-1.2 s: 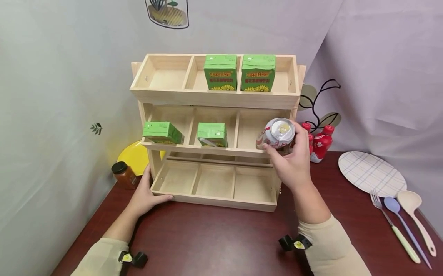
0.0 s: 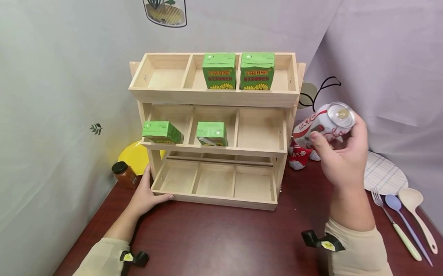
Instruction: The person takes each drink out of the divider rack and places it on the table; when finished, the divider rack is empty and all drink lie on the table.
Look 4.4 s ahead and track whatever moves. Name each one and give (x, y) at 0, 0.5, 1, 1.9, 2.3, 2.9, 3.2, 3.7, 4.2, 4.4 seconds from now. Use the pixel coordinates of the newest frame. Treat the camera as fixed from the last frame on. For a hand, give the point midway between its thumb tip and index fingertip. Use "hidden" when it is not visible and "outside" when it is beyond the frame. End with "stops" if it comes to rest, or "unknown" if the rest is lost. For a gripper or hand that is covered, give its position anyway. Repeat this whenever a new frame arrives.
silver Coca-Cola can: (323, 125) (342, 129) (336, 138) (323, 158) stops
right hand: (327, 122) (347, 121) (345, 130) (327, 150) (328, 150) (334, 121) (296, 122) (212, 138) stops

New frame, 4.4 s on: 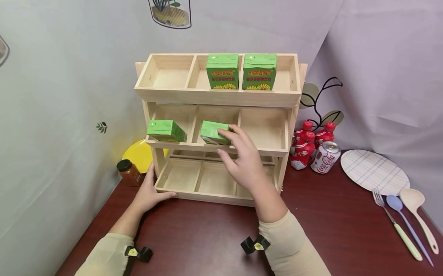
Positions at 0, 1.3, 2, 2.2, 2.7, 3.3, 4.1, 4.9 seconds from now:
green tea carton: (215, 133) (222, 139) (228, 141) (229, 140) (231, 141) (231, 144) (275, 155) (319, 154)
right hand: (215, 140) (224, 145) (232, 146) (232, 145) (234, 144) (237, 149) (286, 155) (330, 147)

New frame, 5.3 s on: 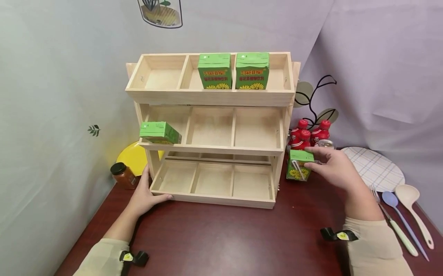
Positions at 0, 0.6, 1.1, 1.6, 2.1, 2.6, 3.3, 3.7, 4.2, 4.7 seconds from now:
right hand: (304, 158) (306, 161) (308, 161) (309, 161) (305, 153) (273, 152) (190, 142) (162, 131) (158, 129) (167, 129)

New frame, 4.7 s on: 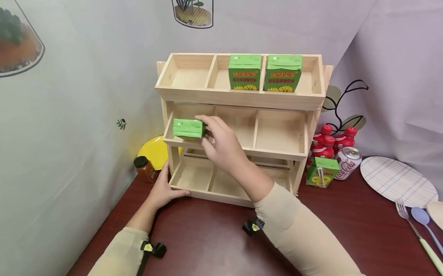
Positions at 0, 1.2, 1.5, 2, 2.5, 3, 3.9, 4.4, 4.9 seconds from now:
green tea carton: (189, 130) (239, 146) (255, 151) (278, 158) (318, 159) (353, 163) (370, 170) (358, 177) (355, 177)
right hand: (194, 127) (248, 141) (265, 147) (290, 155) (333, 154) (373, 161) (383, 166) (368, 171) (364, 172)

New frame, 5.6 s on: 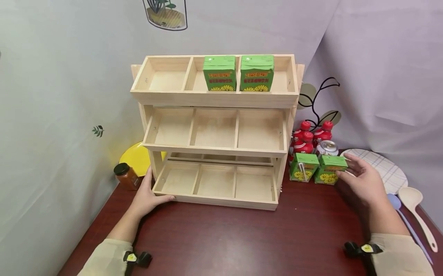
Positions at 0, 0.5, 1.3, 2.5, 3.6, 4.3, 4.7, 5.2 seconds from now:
green tea carton: (257, 74) (257, 74) (257, 74) (257, 74) (302, 71) (328, 141) (313, 173) (307, 184)
right hand: (342, 163) (359, 137) (310, 81) (265, 72) (327, 66) (353, 138) (330, 170) (318, 180)

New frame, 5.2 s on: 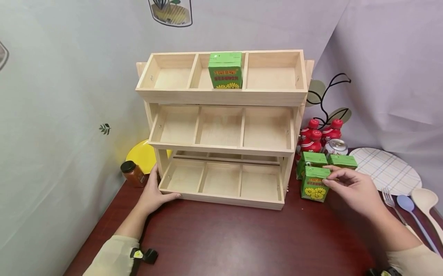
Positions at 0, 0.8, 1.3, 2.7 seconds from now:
right hand: (327, 181) (327, 183) (324, 180) (248, 71)

